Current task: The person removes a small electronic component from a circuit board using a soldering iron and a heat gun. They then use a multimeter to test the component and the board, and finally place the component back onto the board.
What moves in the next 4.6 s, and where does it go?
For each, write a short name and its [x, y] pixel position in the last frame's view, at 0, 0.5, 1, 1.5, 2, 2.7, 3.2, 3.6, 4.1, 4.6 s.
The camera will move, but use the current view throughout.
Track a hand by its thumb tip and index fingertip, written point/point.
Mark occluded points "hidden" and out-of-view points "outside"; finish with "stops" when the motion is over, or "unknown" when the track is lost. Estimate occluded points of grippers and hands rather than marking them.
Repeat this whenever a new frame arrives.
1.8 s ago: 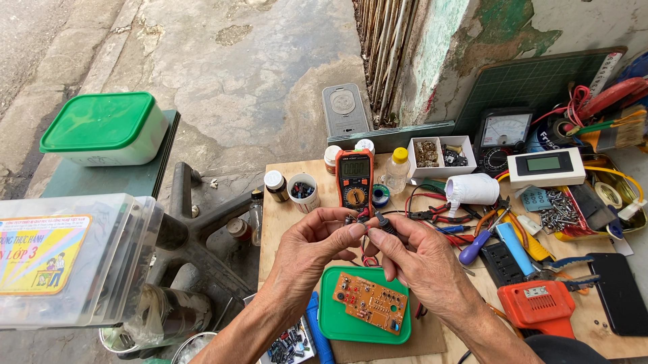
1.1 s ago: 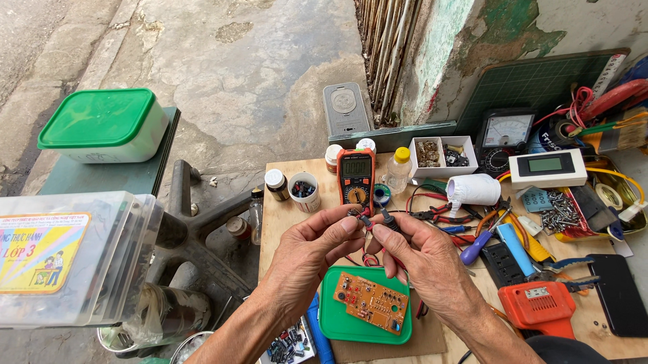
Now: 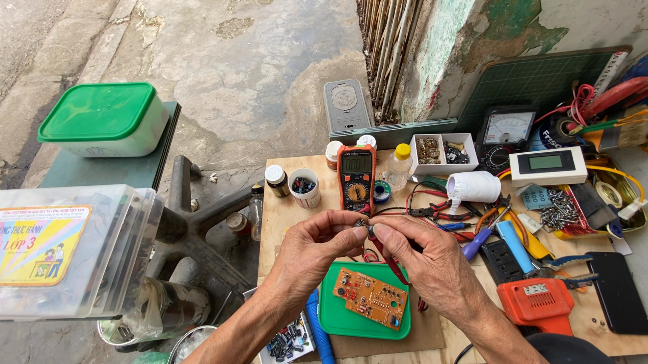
red and black multimeter probes: [388, 248] [388, 248] [388, 250] [381, 264] stops
small black electronic component: [361, 223] [362, 227] [361, 227] [352, 242] stops
left hand: [364, 232]/[366, 222] [365, 233]/[366, 223] [364, 236]/[365, 225] [357, 251]/[358, 241] stops
right hand: [381, 231]/[368, 225] [381, 231]/[370, 228] [379, 233]/[369, 229] [369, 247]/[359, 243] stops

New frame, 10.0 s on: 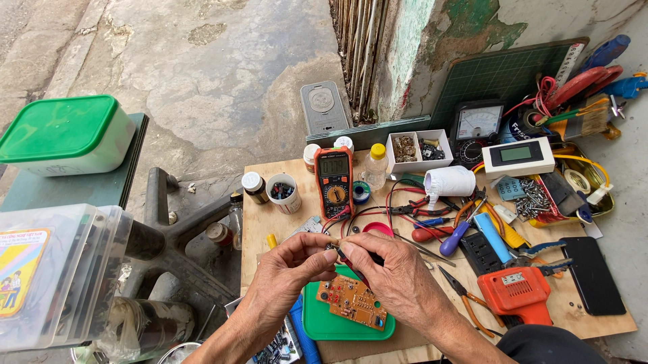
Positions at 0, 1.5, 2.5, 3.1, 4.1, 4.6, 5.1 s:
red and black multimeter probes: [359, 266] [360, 267] [360, 266] [378, 271] [424, 280] stops
small black electronic component: [331, 246] [330, 247] [332, 247] [342, 231] [332, 270] [338, 315] [343, 313]
left hand: [334, 255]/[336, 246] [333, 255]/[334, 247] [335, 255]/[336, 246] [339, 240]/[342, 232] [325, 274]/[328, 262] [334, 323]/[330, 310] [340, 323]/[337, 309]
right hand: [345, 247]/[337, 249] [344, 247]/[335, 248] [346, 247]/[337, 247] [372, 277]/[358, 257] [355, 319]/[370, 280] [367, 310]/[368, 306] [365, 311]/[363, 302]

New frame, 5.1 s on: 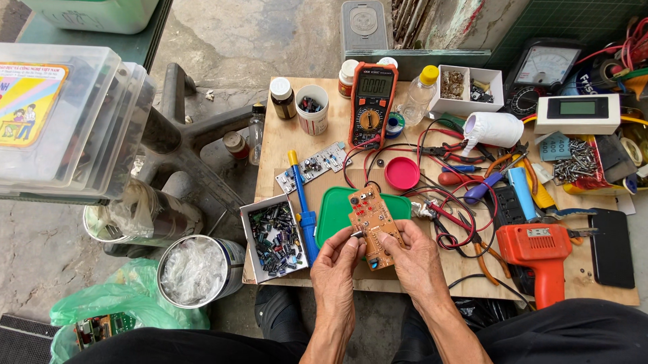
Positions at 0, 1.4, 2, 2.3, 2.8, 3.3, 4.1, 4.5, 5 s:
orange and green circuit board: [376, 227] [371, 222] [368, 225] [368, 226] [354, 232] [350, 228] [358, 240] [363, 239] [371, 239]
left hand: [354, 241]/[351, 229] [362, 241]/[360, 232] [361, 243]/[360, 234] [359, 242]/[359, 233] [352, 240]/[354, 231] [343, 235]/[344, 234] [357, 238]/[361, 230] [364, 240]/[366, 227] [373, 242]/[377, 229]
right hand: [381, 235]/[379, 227] [378, 237]/[379, 230] [375, 241]/[375, 232] [374, 244]/[373, 234] [363, 248]/[365, 234] [366, 254]/[359, 235] [387, 238]/[383, 226] [386, 241]/[382, 229] [393, 240]/[391, 233]

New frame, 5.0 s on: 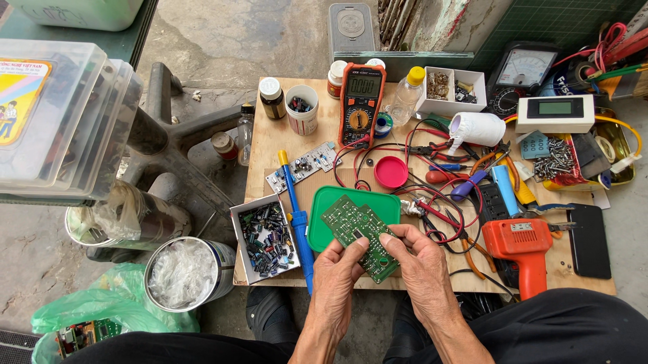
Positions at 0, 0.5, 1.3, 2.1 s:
orange and green circuit board: [361, 238] [359, 240] [347, 237] [343, 230]
orange soldering gun: [518, 240] [518, 240] [508, 243] outside
left hand: [364, 240]/[368, 227] [366, 243]/[366, 230] [346, 235]/[338, 220] [343, 237]/[334, 214]
right hand: [383, 237]/[381, 231] [381, 241]/[379, 236] [544, 259]/[545, 255] [583, 162]/[585, 158]

